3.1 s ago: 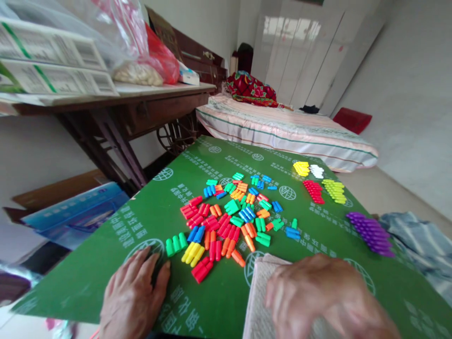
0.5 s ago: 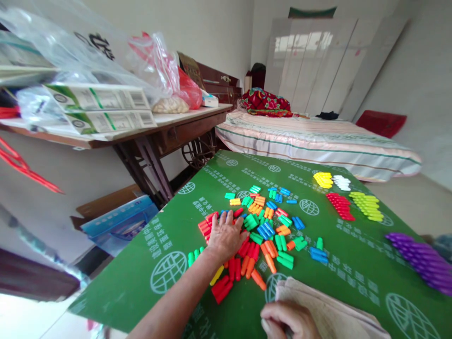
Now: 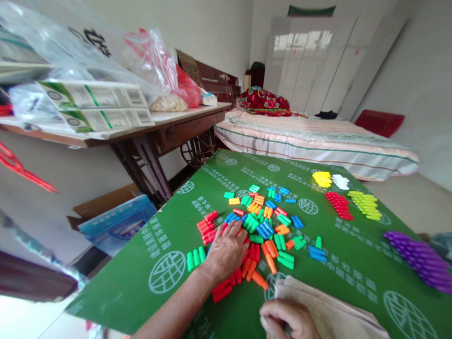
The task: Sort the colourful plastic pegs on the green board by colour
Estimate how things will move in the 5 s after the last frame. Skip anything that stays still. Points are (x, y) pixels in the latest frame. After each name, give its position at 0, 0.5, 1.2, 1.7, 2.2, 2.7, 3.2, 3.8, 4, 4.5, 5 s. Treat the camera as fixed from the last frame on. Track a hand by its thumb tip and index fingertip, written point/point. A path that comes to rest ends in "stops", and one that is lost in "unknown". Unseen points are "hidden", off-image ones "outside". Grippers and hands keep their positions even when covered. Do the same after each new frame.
left hand: (245, 243)/(246, 236) (240, 268)/(241, 247) (249, 266)/(247, 246) (252, 262)/(248, 243) (254, 259)/(252, 241) (226, 272)/(223, 251) (220, 297)/(219, 270) (221, 304)/(220, 281) (221, 303)/(220, 285) (221, 306)/(221, 289) (221, 307)/(226, 281)

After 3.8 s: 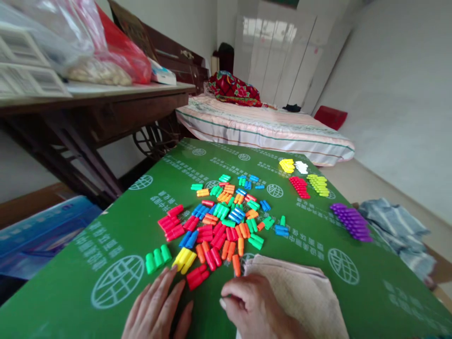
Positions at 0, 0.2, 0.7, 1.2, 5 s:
red peg pair: (211, 256) (211, 256) (207, 261) (208, 262) (316, 210)
right hand: (226, 302)/(224, 311) (226, 283)/(224, 289) (215, 273)/(216, 265) (216, 277)/(213, 260) (311, 212)/(318, 213)

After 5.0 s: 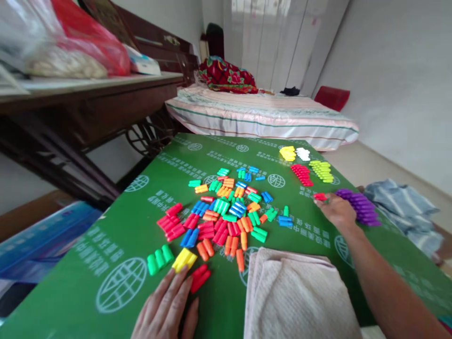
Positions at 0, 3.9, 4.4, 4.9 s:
red peg pair: (200, 278) (327, 201) (325, 207) (325, 207)
right hand: (315, 200)/(322, 200) (322, 203)/(332, 206) (252, 234)/(252, 231) (221, 247)/(224, 246)

